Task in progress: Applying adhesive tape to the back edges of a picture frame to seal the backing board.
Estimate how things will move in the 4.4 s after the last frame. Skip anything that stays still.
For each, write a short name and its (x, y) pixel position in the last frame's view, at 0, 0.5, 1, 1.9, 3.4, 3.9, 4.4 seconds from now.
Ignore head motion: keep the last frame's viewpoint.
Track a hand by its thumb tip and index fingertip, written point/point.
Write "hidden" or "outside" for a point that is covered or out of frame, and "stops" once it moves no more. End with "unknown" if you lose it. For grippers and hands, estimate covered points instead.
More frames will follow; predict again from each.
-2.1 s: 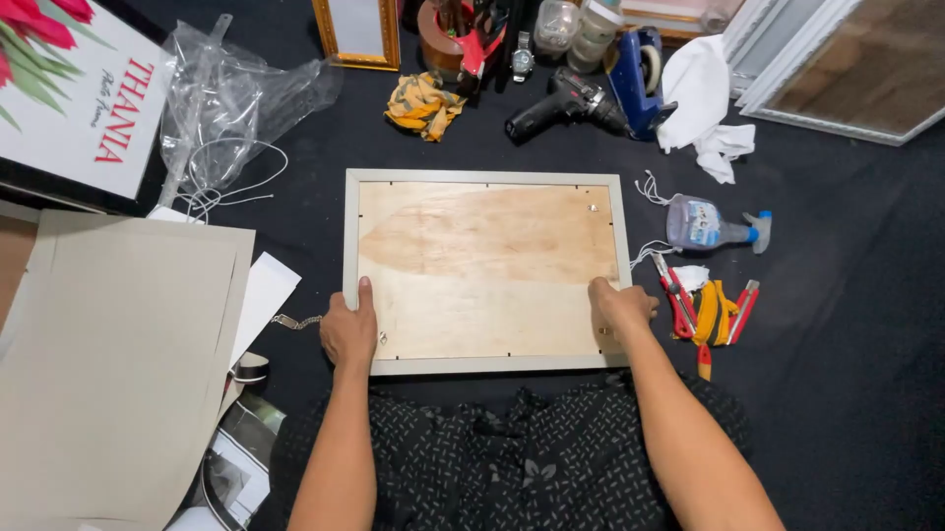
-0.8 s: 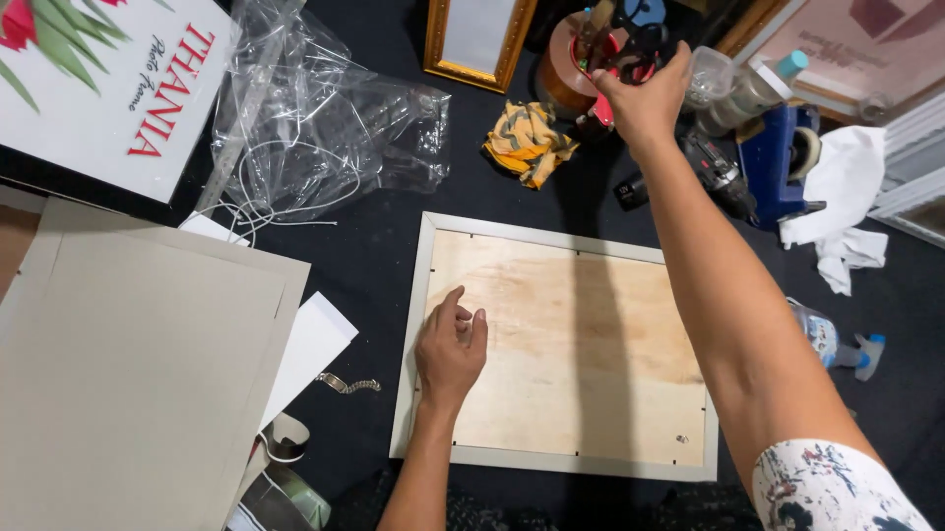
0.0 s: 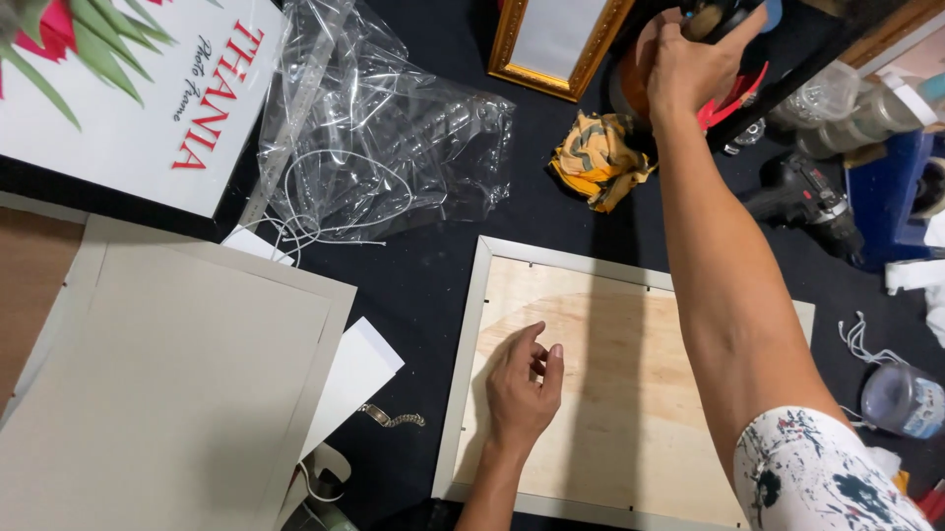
brown packing tape roll: (644, 68) (644, 68) (644, 68) (644, 68) (681, 67) (746, 42) (683, 466)
red handheld tape dispenser: (723, 100) (723, 100) (723, 100) (723, 100) (706, 65) (775, 36) (715, 464)
bunch of scissors and brush: (715, 21) (769, 16) (749, 82) (721, 175) (734, 168) stops
left hand: (556, 349)/(543, 328) (551, 348)/(539, 328) (550, 351)/(535, 328) (544, 357)/(529, 334) (563, 363)/(537, 325) (584, 391)/(532, 317) (691, 525)/(652, 451)
right hand: (683, 14)/(763, 3) (745, 6)/(814, 14) unknown

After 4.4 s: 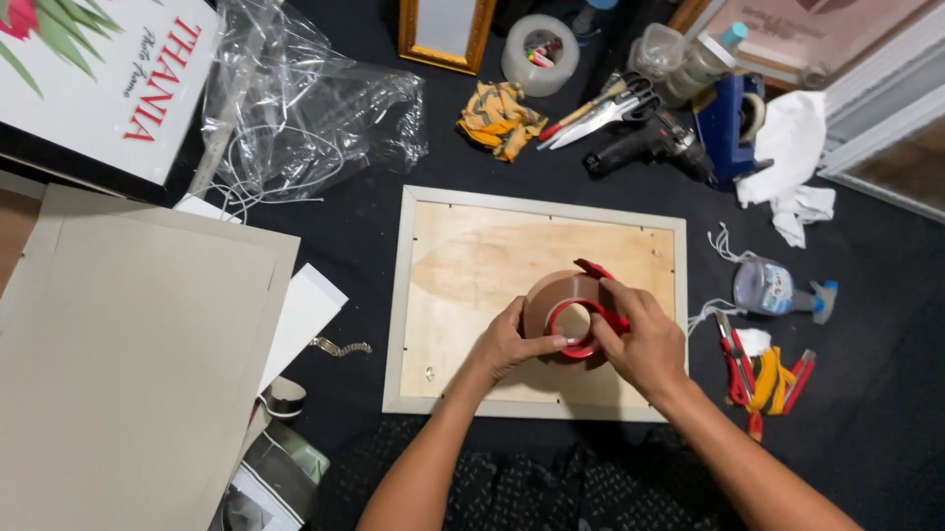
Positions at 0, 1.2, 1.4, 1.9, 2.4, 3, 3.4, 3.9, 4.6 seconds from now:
brown packing tape roll: (565, 313) (705, 297) (790, 287) (655, 316) (607, 360) (564, 368) (553, 364) (539, 330) (560, 341)
red handheld tape dispenser: (591, 310) (796, 280) (923, 300) (772, 305) (747, 371) (622, 359) (591, 342) (613, 321) (646, 324)
left hand: (569, 345)/(546, 311) (680, 418)/(677, 365) (603, 432)/(624, 379) (744, 429)/(679, 342) (709, 470)/(660, 420) (573, 404)/(548, 377) (567, 391)/(539, 368) (576, 396)/(536, 371) (591, 408)/(558, 375)
right hand: (595, 314)/(602, 277) (779, 346)/(765, 303) (878, 350)/(860, 312) (737, 369)/(710, 298) (750, 389)/(685, 357) (633, 368)/(622, 359) (604, 341)/(589, 341) (626, 325)/(589, 306) (648, 352)/(626, 321)

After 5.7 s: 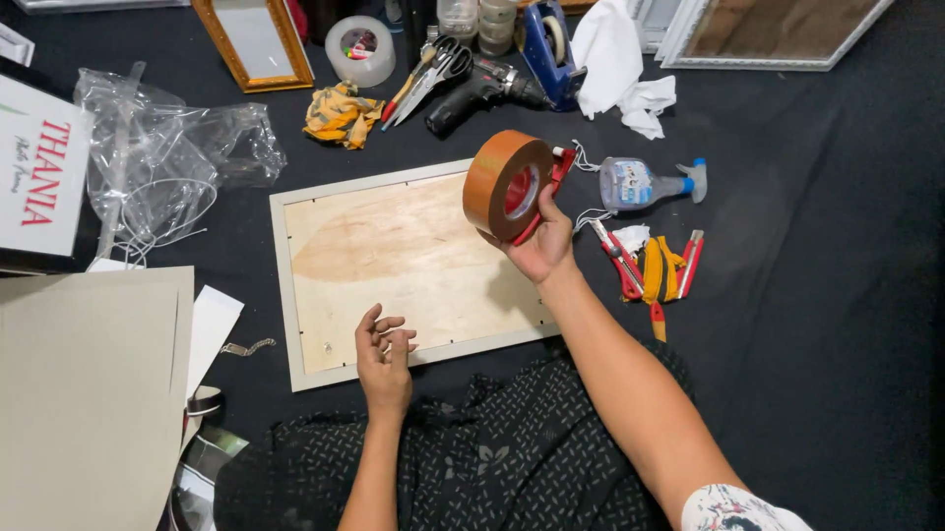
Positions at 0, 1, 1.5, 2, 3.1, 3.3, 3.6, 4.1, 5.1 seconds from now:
brown packing tape roll: (509, 186) (419, 284) (405, 321) (409, 325) (384, 318) (380, 315) (380, 318) (405, 303) (399, 315)
red handheld tape dispenser: (549, 180) (439, 241) (410, 280) (417, 284) (442, 279) (448, 282) (420, 281) stops
left hand: (397, 331)/(376, 309) (422, 329)/(390, 313) (377, 324)/(359, 314) (391, 322)/(366, 314) (393, 329)/(356, 311) (392, 330)/(359, 313) (388, 327)/(346, 304) (380, 331)/(389, 303) (386, 346)/(391, 320)
right hand: (545, 181)/(510, 180) (451, 244)/(433, 235) (423, 287)/(420, 275) (414, 284)/(434, 294) (446, 261)/(459, 272) (455, 265)/(468, 275) (427, 290)/(431, 245) (420, 300)/(414, 286) (426, 320)/(405, 277)

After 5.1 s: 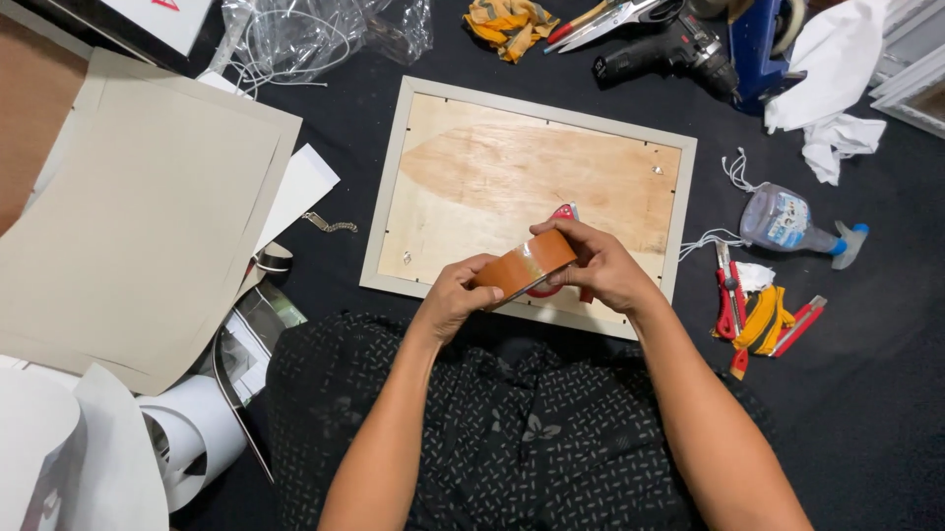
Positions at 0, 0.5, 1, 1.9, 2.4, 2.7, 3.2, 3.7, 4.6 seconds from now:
brown packing tape roll: (524, 267) (519, 278) (505, 297) (506, 345) (491, 327) stops
left hand: (506, 294)/(516, 268) (496, 299)/(503, 288) (472, 244)/(484, 286) (500, 264)/(517, 305) (499, 258)/(478, 308) (507, 265)/(479, 313) (503, 262)/(486, 311) stops
right hand: (547, 282)/(541, 229) (537, 289)/(528, 238) (524, 299)/(518, 267) (515, 321)/(516, 305) (524, 302)/(510, 289) (520, 299)/(514, 293) (523, 297)/(523, 294) (516, 299)/(508, 297) (519, 290)/(521, 291)

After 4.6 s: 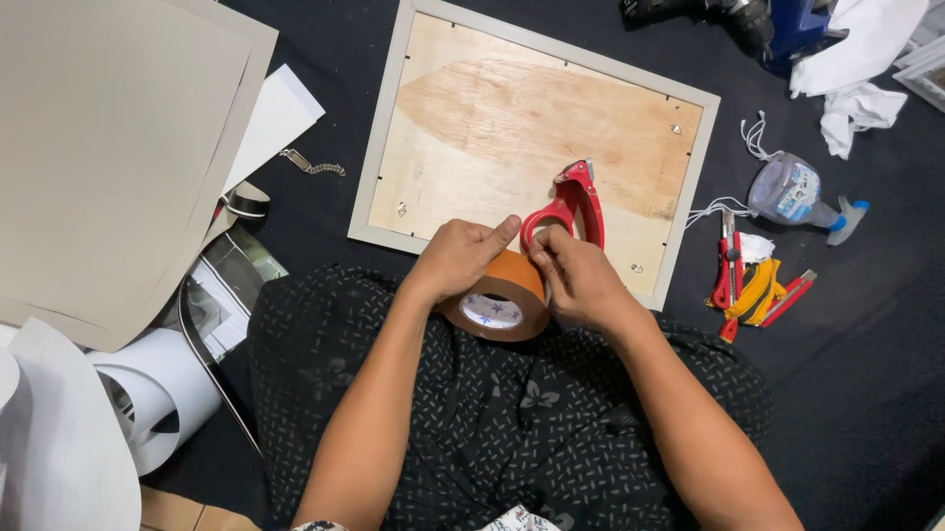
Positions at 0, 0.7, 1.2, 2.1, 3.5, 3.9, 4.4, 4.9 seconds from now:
brown packing tape roll: (498, 296) (497, 300) (501, 299) (508, 291) (515, 267) (533, 294) (534, 299) (509, 295)
red handheld tape dispenser: (567, 209) (567, 209) (567, 209) (567, 209) (567, 209) (561, 210) (549, 205) (523, 243)
left hand: (512, 219)/(496, 272) (512, 220)/(496, 272) (510, 220)/(499, 268) (513, 217)/(506, 260) (508, 261)/(495, 267) (531, 278)/(514, 284) (527, 277)/(512, 283) (495, 268)/(487, 275)
right hand: (533, 256)/(533, 256) (530, 261)/(532, 262) (539, 256)/(531, 244) (542, 254)/(542, 267) (505, 307)/(521, 254) (572, 257)/(579, 218) (582, 224)/(589, 220) (546, 307)/(550, 252)

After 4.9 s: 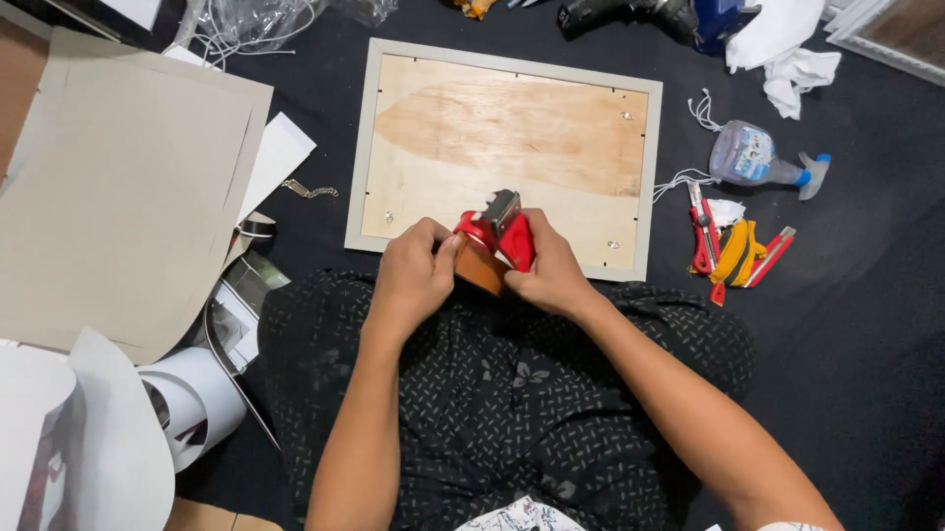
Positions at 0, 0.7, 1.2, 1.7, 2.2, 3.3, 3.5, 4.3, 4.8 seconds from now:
brown packing tape roll: (477, 265) (456, 294) (428, 307) (410, 300) (430, 297) (475, 279) (482, 281) (479, 261) (490, 240)
red handheld tape dispenser: (499, 233) (511, 260) (479, 267) (452, 288) (467, 285) (476, 281) (483, 277) (477, 282) (481, 263)
left hand: (456, 238)/(453, 247) (449, 258)/(450, 267) (411, 272)/(409, 278) (386, 272)/(388, 277) (417, 261)/(419, 266) (491, 274)/(492, 275) (500, 264)/(500, 269) (505, 296)/(506, 300) (507, 258)/(504, 265)
right hand: (514, 274)/(512, 226) (506, 313)/(515, 256) (471, 324)/(485, 275) (452, 337)/(448, 278) (436, 328)/(455, 275) (464, 303)/(496, 265) (474, 305)/(507, 266) (476, 302)/(501, 262) (489, 277)/(513, 246)

